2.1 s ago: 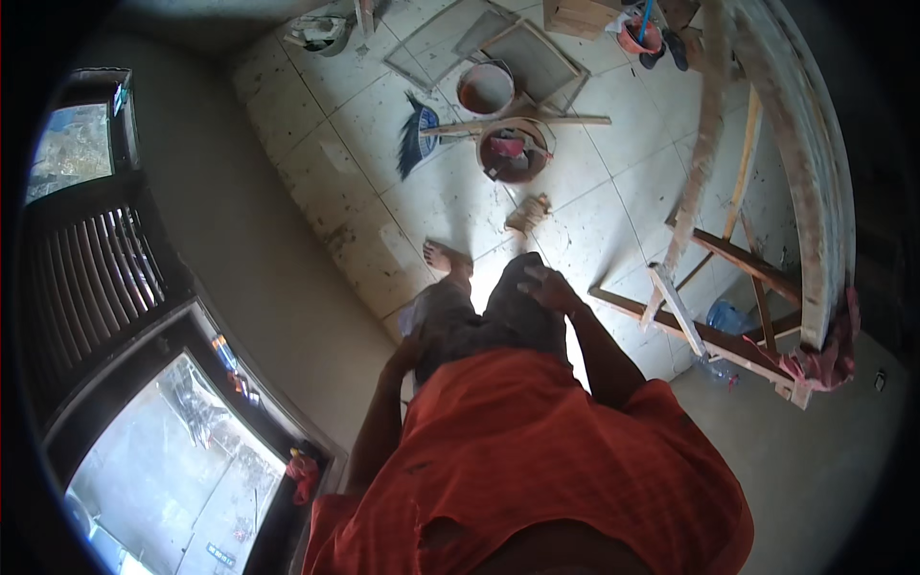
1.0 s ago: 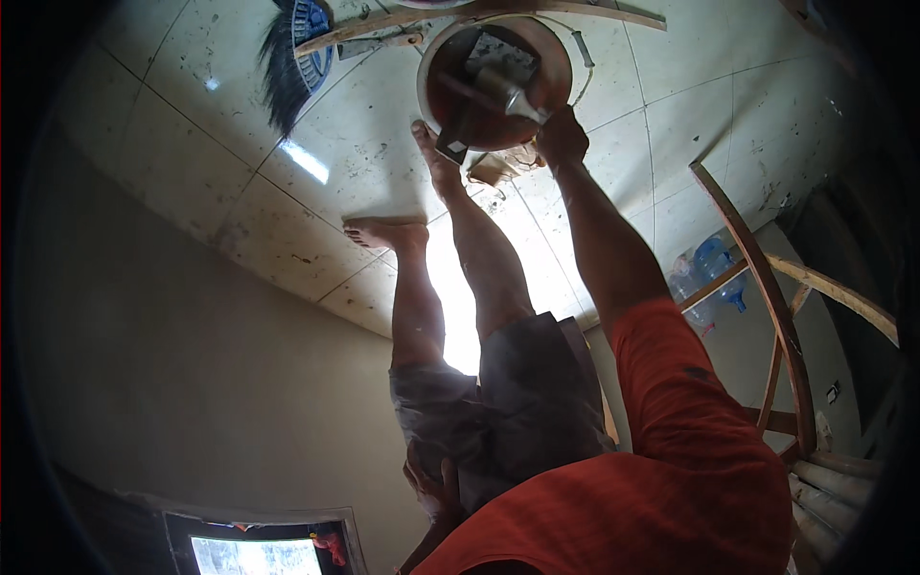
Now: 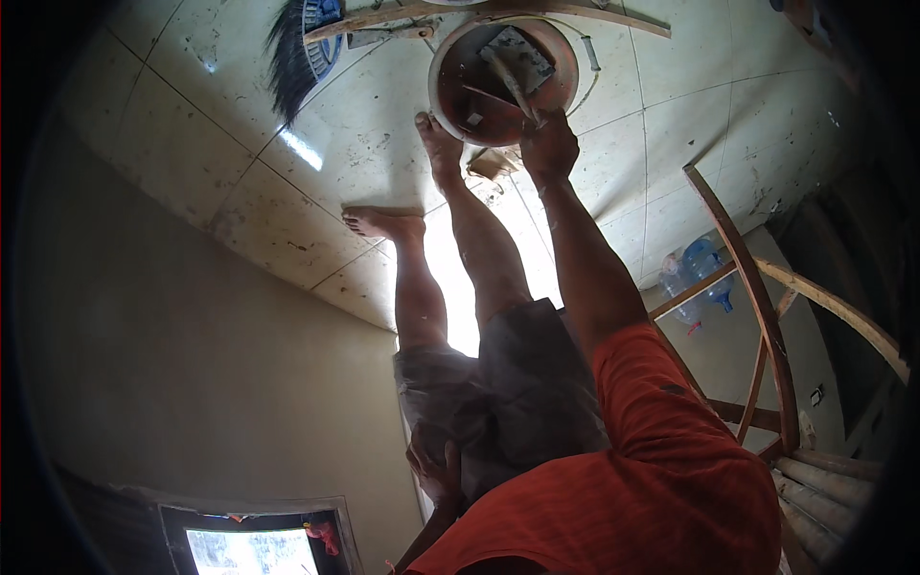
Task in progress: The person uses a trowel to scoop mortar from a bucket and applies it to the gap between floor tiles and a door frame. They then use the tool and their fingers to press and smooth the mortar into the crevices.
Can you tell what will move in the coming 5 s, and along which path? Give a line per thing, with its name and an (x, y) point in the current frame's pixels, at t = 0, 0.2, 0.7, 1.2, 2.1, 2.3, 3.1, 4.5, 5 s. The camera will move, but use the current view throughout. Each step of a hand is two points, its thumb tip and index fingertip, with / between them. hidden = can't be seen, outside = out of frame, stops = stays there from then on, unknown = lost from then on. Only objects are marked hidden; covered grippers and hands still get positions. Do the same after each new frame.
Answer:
putty knife with wooden handle: (515, 91) (527, 98) (577, 103) (568, 108) (554, 83) (511, 80) (356, 95) (766, 492) (639, 441)
right hand: (526, 122)/(534, 115) (540, 130)/(546, 125) (580, 124)/(584, 125) (565, 139)/(574, 139) (546, 80)/(548, 84) (516, 58)/(525, 47) (392, 84)/(388, 93) (761, 474)/(763, 459) (630, 405)/(617, 410)

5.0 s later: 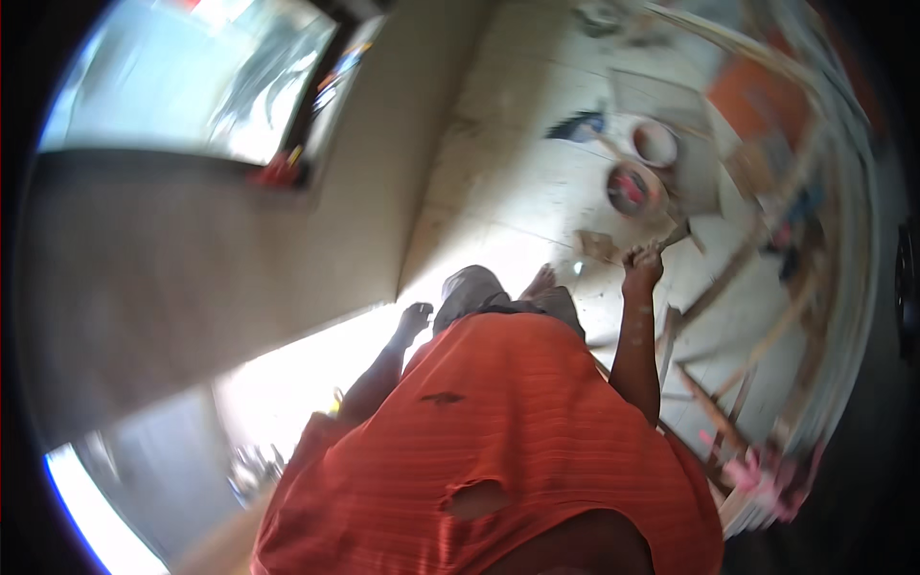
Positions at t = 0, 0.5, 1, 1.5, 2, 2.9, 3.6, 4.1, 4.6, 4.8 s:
putty knife with wooden handle: (664, 240) (522, 307) (427, 353) (418, 316) (410, 313) (414, 305) (414, 305) (418, 304) (417, 305) (421, 316)
left hand: (435, 309)/(440, 307) (474, 413)/(475, 410) (455, 471)/(465, 474) (462, 397)/(461, 386) (453, 396)/(451, 390) (431, 413)/(433, 404) (428, 411)/(431, 402) (429, 410)/(433, 400) (436, 404)/(440, 394) (439, 402)/(443, 391)
right hand: (656, 249)/(648, 251) (525, 315)/(524, 320) (432, 362)/(439, 360) (424, 322)/(428, 318) (417, 318)/(419, 313) (420, 311)/(422, 304) (423, 312)/(423, 306) (425, 310)/(428, 304) (423, 312)/(424, 305) (427, 320)/(426, 314)

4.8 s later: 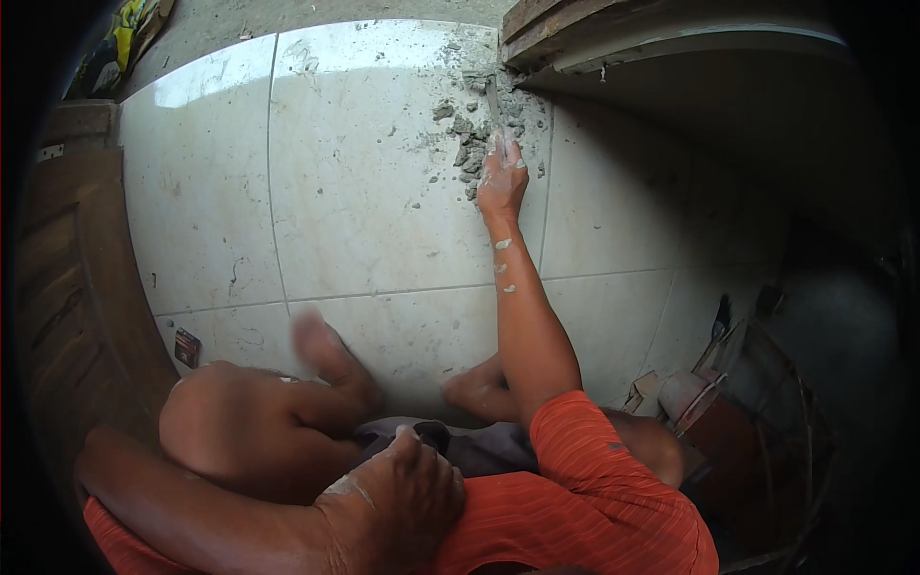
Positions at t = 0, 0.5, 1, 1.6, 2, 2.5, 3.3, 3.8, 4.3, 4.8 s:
putty knife with wooden handle: (496, 118) (528, 119) (522, 114) (509, 124) (523, 107) (491, 131) (528, 108) (533, 144) (510, 128) (504, 129)
left hand: (417, 517)/(440, 468) (436, 518)/(460, 468) (423, 513)/(453, 465) (413, 503)/(452, 460) (406, 496)/(454, 461) (419, 505)/(459, 467) (419, 511)/(447, 467) (423, 517)/(455, 472) stops
right hand: (497, 143)/(503, 130) (524, 144)/(529, 136) (523, 129)/(528, 122) (505, 146)/(508, 135) (513, 127)/(516, 119) (495, 158)/(509, 143) (522, 125)/(527, 121) (527, 162)/(541, 152) (527, 142)/(537, 132) (513, 147)/(524, 135)

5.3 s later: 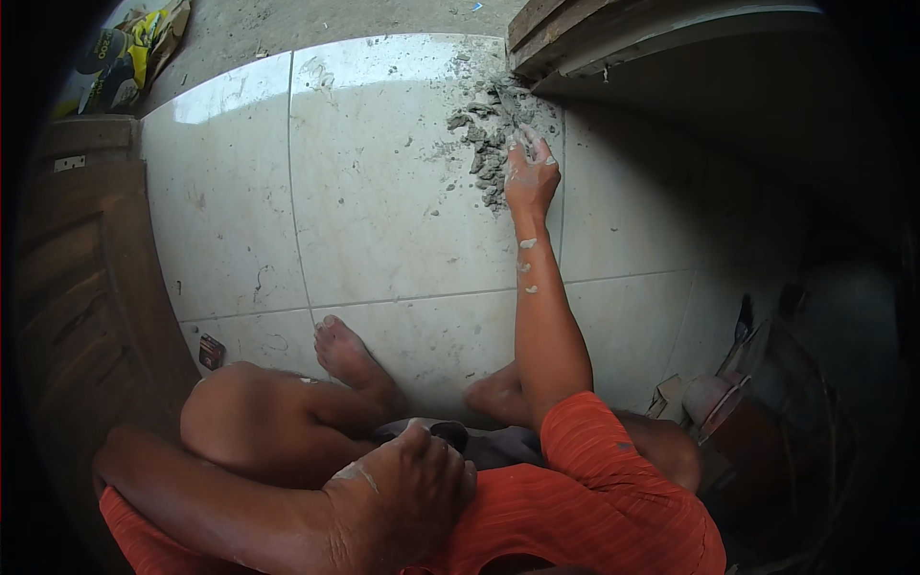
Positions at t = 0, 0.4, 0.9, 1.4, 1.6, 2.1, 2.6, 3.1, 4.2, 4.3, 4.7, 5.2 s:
putty knife with wooden handle: (515, 118) (531, 124) (532, 109) (530, 116) (541, 113) (535, 114) (539, 102) (528, 109) (536, 111) (537, 109) (545, 137) (493, 136)
left hand: (437, 512)/(466, 466) (438, 511)/(469, 465) (434, 510)/(464, 466) (434, 507)/(466, 462) (436, 507)/(470, 463) (436, 507)/(467, 463) (435, 508)/(469, 461) (437, 505)/(467, 460) (437, 506)/(469, 459) (436, 506)/(466, 459) (441, 509)/(462, 464) (427, 507)/(443, 462)
right hand: (515, 143)/(522, 131) (531, 144)/(539, 133) (528, 133)/(537, 125) (527, 132)/(532, 123) (540, 133)/(545, 124) (535, 132)/(537, 125) (535, 132)/(537, 120) (528, 134)/(529, 125) (533, 128)/(536, 120) (535, 127)/(539, 118) (540, 155)/(548, 141) (501, 152)/(508, 144)

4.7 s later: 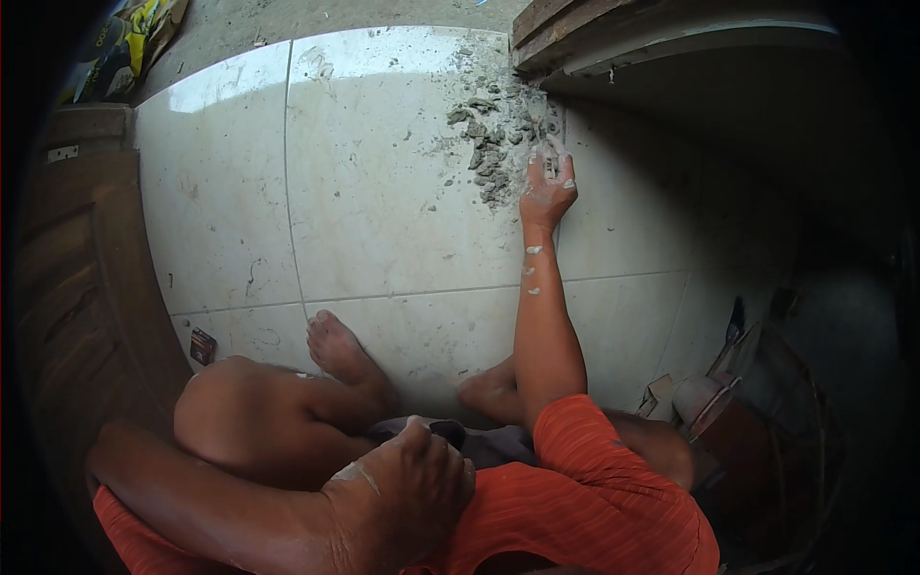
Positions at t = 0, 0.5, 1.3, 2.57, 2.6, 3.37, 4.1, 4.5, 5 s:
putty knife with wooden handle: (545, 135) (493, 132) (513, 112) (542, 173) stops
left hand: (439, 509)/(459, 463) (425, 507)/(440, 461) (416, 522)/(436, 471) (426, 510)/(455, 458) (423, 507)/(453, 456) (302, 67)/(306, 62) (299, 79)/(269, 61) stops
right hand: (538, 153)/(546, 139) (498, 148)/(505, 140) (505, 129)/(516, 125) (526, 181)/(541, 175) (526, 183)/(542, 177) (507, 103)/(520, 93) (501, 93)/(512, 97) (497, 97)/(514, 102) (461, 77)/(482, 73)

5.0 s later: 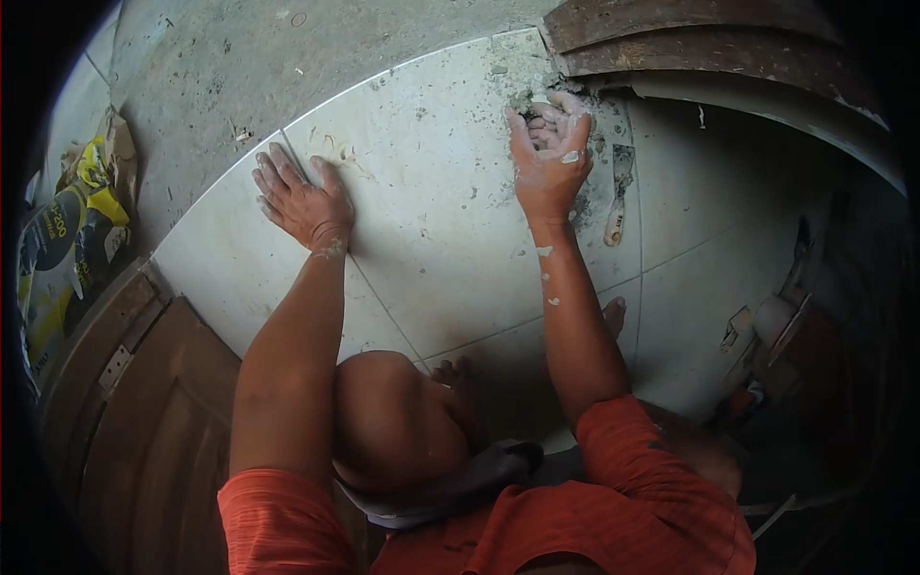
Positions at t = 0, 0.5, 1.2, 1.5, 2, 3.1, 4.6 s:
putty knife with wooden handle: (620, 191) (617, 186) (576, 116) (581, 107) (565, 99) (569, 106) (594, 80)
right hand: (514, 112)/(536, 98) (573, 157)/(595, 137) (568, 143)/(583, 143) (574, 123)/(592, 131) (559, 122)/(577, 124) (567, 128)/(582, 122) (584, 69)/(603, 62)

